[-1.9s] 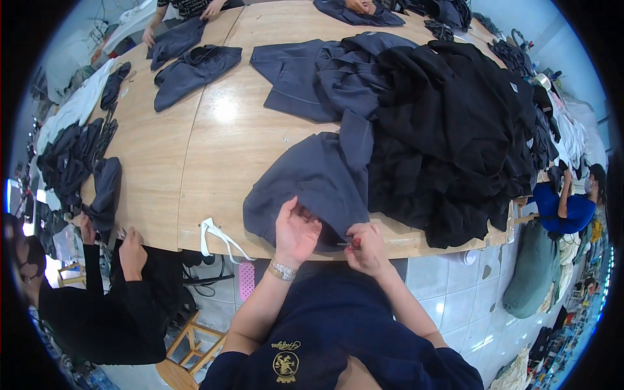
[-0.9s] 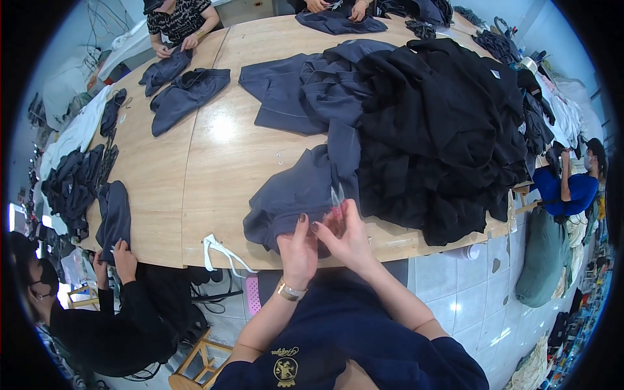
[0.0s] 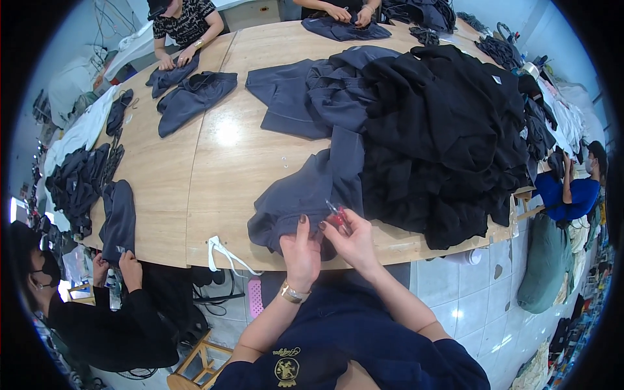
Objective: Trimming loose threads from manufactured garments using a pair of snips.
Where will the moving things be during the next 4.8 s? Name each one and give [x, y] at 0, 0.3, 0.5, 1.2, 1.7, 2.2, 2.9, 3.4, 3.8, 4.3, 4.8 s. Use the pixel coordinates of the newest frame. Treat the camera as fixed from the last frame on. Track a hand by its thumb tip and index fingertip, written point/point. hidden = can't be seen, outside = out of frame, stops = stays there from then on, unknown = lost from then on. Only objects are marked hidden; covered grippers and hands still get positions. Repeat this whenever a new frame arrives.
red-handled thread snips: [337, 214] [338, 216] [348, 214] [347, 211] [342, 222] [333, 221] [335, 211] [334, 227] [329, 228] [333, 225] [338, 215]
left hand: [301, 218]/[308, 209] [320, 224]/[313, 215] [314, 222]/[309, 211] [316, 223]/[309, 210] [298, 215]/[303, 207] [302, 218]/[306, 208] [308, 221]/[309, 210] [297, 216]/[304, 207] [299, 215]/[304, 204] [300, 216]/[304, 205] [312, 225]/[308, 214]
right hand: [325, 223]/[331, 225] [331, 224]/[330, 224] [334, 225]/[332, 223] [334, 220]/[332, 223] [334, 228]/[345, 225] [326, 232]/[346, 230] [326, 222]/[334, 221] [325, 239]/[341, 237] [325, 239]/[345, 233] [329, 234]/[348, 228] [324, 222]/[327, 223]

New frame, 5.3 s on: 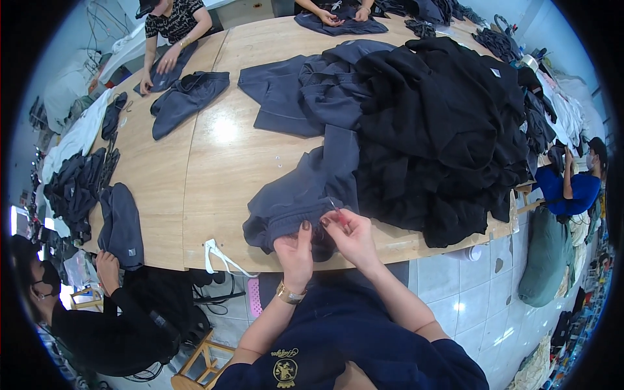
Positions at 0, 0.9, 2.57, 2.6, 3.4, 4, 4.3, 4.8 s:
red-handled thread snips: [338, 214] [341, 213] [339, 215] [338, 215] [347, 217] [348, 218] [338, 228] [334, 231]
right hand: [325, 220]/[323, 220] [324, 225]/[327, 229] [325, 225]/[334, 221] [323, 224]/[332, 221] [326, 224]/[328, 230] [346, 220]/[349, 228] [332, 236]/[347, 233] [328, 239]/[345, 234]

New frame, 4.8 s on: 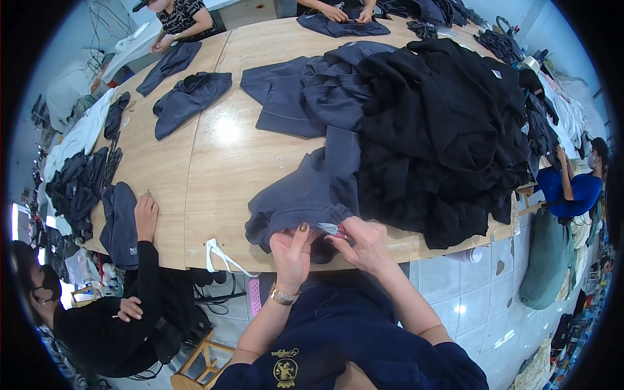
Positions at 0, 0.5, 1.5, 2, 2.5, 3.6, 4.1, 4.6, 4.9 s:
red-handled thread snips: [334, 231] [332, 230] [331, 253] [351, 212] [327, 223] [330, 230] [338, 213] stops
left hand: [302, 226]/[304, 215] [305, 227]/[304, 216] [298, 223]/[302, 211] [308, 229]/[303, 214] [314, 232]/[309, 217] [304, 228]/[302, 216] [302, 225]/[304, 212] [311, 228]/[305, 214] [319, 232]/[314, 221]
right hand: [328, 240]/[345, 234] [328, 239]/[346, 234] [324, 256]/[329, 250] [336, 219]/[338, 221] [325, 228]/[329, 222] [323, 238]/[337, 232] [325, 220]/[333, 218] [329, 221]/[329, 219] [330, 223]/[330, 224]

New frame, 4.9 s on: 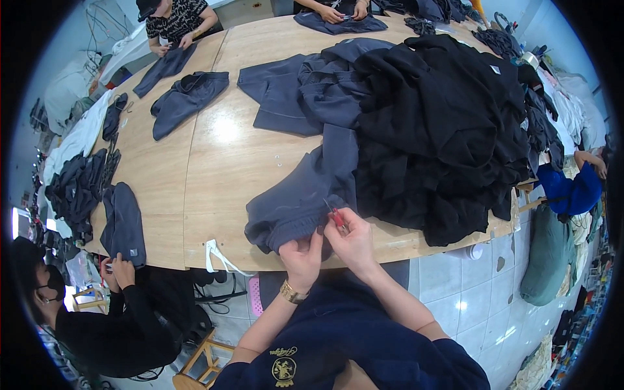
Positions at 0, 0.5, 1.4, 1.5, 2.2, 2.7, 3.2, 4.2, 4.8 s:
red-handled thread snips: [335, 215] [340, 212] [341, 235] [337, 225] [331, 227] [340, 218] [341, 216] [332, 228] [323, 224]
left hand: [317, 230]/[312, 219] [312, 229]/[307, 216] [304, 224]/[302, 211] [300, 222]/[300, 209] [304, 227]/[300, 213] [312, 229]/[305, 217] [316, 229]/[310, 219] [307, 227]/[303, 214] [303, 225]/[301, 221]
right hand: [328, 222]/[329, 222] [327, 222]/[328, 222] [324, 241]/[331, 237] [332, 232]/[338, 230] [329, 235]/[341, 227] [329, 227]/[327, 224] [331, 226]/[332, 227] [324, 229]/[324, 213] [320, 225]/[317, 210]

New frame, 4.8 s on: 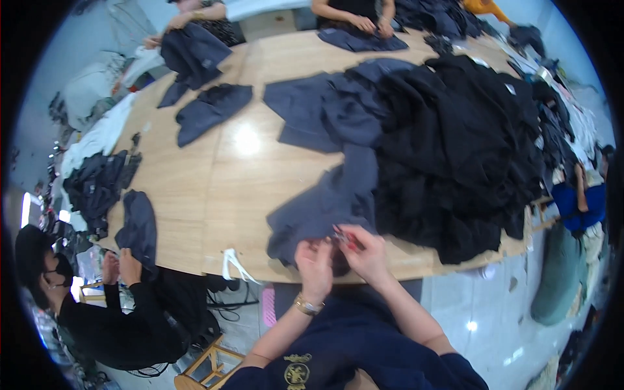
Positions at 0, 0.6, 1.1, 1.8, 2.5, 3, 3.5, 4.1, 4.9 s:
red-handled thread snips: [346, 240] [353, 232] [352, 238] [378, 218] [374, 225] [376, 229] [377, 228] stops
left hand: [326, 240]/[325, 236] [329, 237]/[324, 228] [333, 241]/[327, 235] [341, 266]/[333, 236] outside outside outside [255, 383]/outside outside
right hand: [342, 240]/[341, 227] [345, 229]/[345, 226] [344, 233]/[346, 230] [365, 216]/[365, 226] [359, 228]/[361, 238] [361, 229]/[363, 238] [362, 230]/[365, 239] [367, 229]/[369, 239] [367, 233]/[369, 242]

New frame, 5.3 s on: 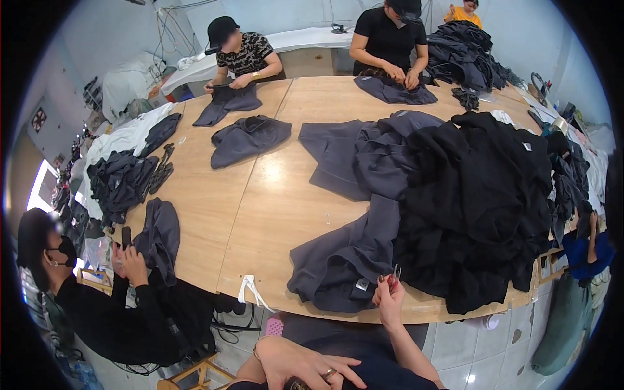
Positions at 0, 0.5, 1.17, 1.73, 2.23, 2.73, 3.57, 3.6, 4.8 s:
red-handled thread snips: [394, 279] [397, 280] [412, 282] [385, 285] [362, 326] [374, 282] [371, 286] [371, 286] [365, 289]
left hand: outside outside [333, 262]/[343, 267] [346, 275]/[352, 271] [342, 273]/[353, 273] [349, 284]/[353, 280] [344, 285]/[351, 280] [346, 284]/[352, 279] [336, 275]/[352, 274]
right hand: [380, 277]/[381, 285] [382, 281]/[385, 288] [398, 280]/[397, 289] [371, 279]/[369, 273] [355, 308]/[355, 306] [362, 286]/[362, 279] [361, 286]/[364, 286] [361, 288]/[363, 287] [359, 294]/[371, 293]

